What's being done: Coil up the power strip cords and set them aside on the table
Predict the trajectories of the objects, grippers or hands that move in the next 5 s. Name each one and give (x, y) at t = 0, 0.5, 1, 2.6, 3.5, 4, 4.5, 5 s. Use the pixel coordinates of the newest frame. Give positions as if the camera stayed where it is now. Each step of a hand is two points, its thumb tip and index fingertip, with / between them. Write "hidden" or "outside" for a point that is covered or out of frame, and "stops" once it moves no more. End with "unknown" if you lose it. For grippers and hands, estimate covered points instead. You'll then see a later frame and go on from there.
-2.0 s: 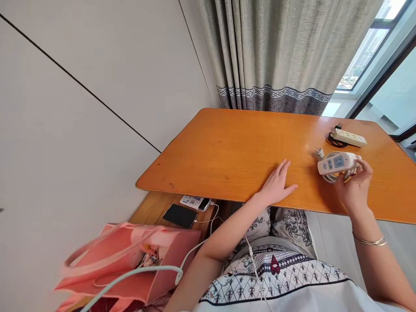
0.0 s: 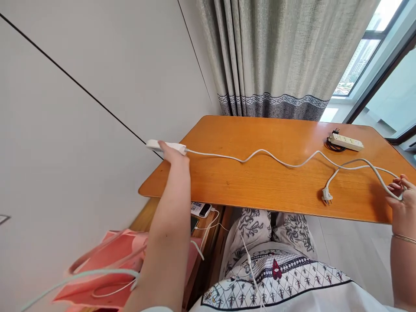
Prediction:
white power strip with white cord: (166, 146) (175, 149) (178, 152) (229, 160) (389, 155) outside outside (396, 172)
right hand: (397, 173)/(403, 178) (382, 170)/(386, 165) (404, 170)/(406, 167) (265, 150)/(263, 142) outside unknown

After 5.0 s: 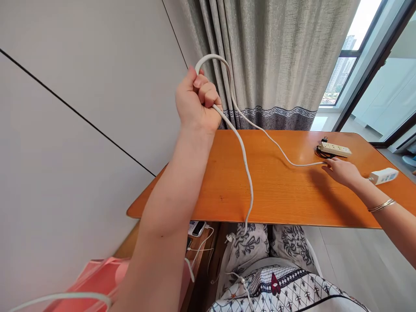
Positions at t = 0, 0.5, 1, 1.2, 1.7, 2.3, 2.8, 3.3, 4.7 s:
white power strip with white cord: (383, 176) (369, 171) (368, 171) (368, 171) (367, 171) (367, 171) (366, 168) (378, 168) (379, 170)
left hand: (187, 60)/(191, 76) (192, 57)/(196, 76) (207, 92)/(204, 89) (223, 110)/(226, 105) (229, 109)/(231, 106) (237, 117)/(232, 125) (200, 146)/(193, 153) (219, 143)/(217, 145) (261, 163)/(262, 164)
right hand: (323, 166)/(323, 165) (271, 207)/(266, 189) (256, 180)/(251, 190) (254, 183)/(250, 194) (286, 139)/(277, 148) (248, 199)/(243, 191) (321, 174)/(322, 166) (348, 172)/(346, 171) (320, 151)/(322, 142)

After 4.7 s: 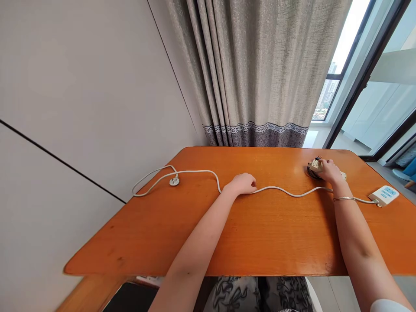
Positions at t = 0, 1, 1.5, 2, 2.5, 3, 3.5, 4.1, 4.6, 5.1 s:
cream power strip with black cord: (327, 170) (316, 143) (347, 164) (362, 177) (363, 178) (367, 178) stops
left hand: (254, 188)/(255, 189) (244, 159)/(240, 150) (201, 147)/(204, 148) (204, 148)/(211, 149) (217, 147)/(223, 149) (236, 158)/(235, 168) (221, 146)/(227, 156) (188, 145)/(199, 148) (205, 154)/(209, 161) (256, 189)/(259, 174)
right hand: (317, 171)/(318, 161) (309, 150)/(322, 135) (337, 161)/(340, 156) (351, 170)/(347, 169) (340, 175)/(336, 172) (288, 162)/(286, 159) (265, 179)/(266, 188) (264, 182)/(266, 185) (263, 191)/(263, 176) (273, 188)/(268, 173)

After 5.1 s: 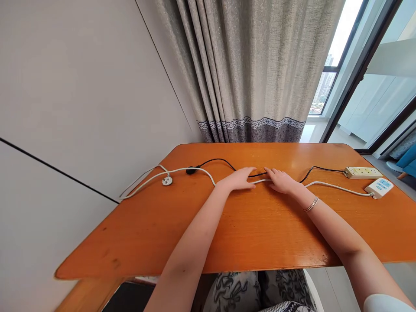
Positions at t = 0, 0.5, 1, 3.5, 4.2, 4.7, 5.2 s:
white power strip with white cord: (379, 187) (378, 187) (374, 187) (258, 201) (257, 191) (243, 165) (244, 170)
cream power strip with black cord: (363, 172) (363, 172) (364, 174) (270, 182) (239, 188) (231, 182) (228, 183)
left hand: (253, 185)/(256, 170) (253, 172)/(252, 174) (254, 157)/(253, 160) (248, 155)/(248, 170) (216, 131)/(222, 151) (188, 138)/(194, 145) (186, 128)/(204, 142)
right hand: (271, 184)/(265, 168) (267, 179)/(265, 169) (272, 158)/(271, 163) (325, 127)/(333, 132) (290, 152)/(288, 153) (271, 155)/(271, 153) (281, 142)/(277, 141)

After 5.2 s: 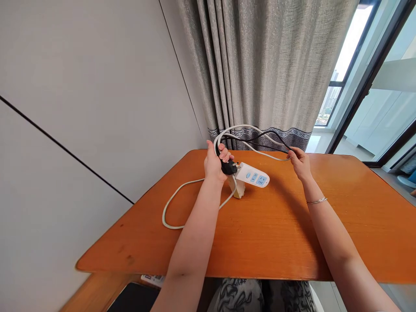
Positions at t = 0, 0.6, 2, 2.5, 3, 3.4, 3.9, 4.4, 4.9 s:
white power strip with white cord: (253, 176) (251, 177) (257, 206) (257, 208) (262, 205) (262, 208) (262, 210) (259, 213) (262, 214)
left hand: (206, 137)/(220, 149) (211, 137)/(218, 148) (256, 181)/(268, 170) (255, 175)/(267, 172) (254, 188)/(269, 171) (281, 203)/(280, 175) (274, 200)/(273, 194) (265, 189)/(262, 183) (266, 193)/(260, 188)
right hand: (289, 151)/(285, 151) (277, 167)/(270, 168) (274, 177)/(267, 182) (293, 200)/(284, 204) (293, 159)/(286, 167) (288, 148)/(281, 151) (283, 153)/(280, 147) (272, 171)/(262, 149) (270, 167)/(260, 162)

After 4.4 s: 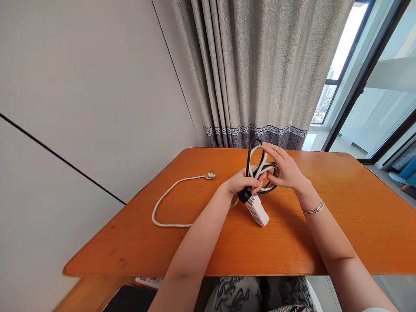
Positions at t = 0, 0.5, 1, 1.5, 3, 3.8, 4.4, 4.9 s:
white power strip with white cord: (257, 211) (259, 212) (260, 209) (260, 204) (263, 206) (263, 195) (256, 203) (263, 201)
left hand: (263, 186)/(259, 181) (264, 191)/(257, 185) (258, 177)/(256, 173) (265, 172)/(264, 170) (270, 173)/(269, 177) (258, 160)/(259, 169) (267, 164)/(259, 170) (269, 186)/(268, 152)
right hand: (269, 168)/(259, 146) (267, 165)/(257, 160) (270, 165)/(265, 157) (267, 164)/(267, 157) (267, 162)/(264, 156) (266, 163)/(258, 157) (262, 169)/(259, 166) (263, 162)/(268, 166)

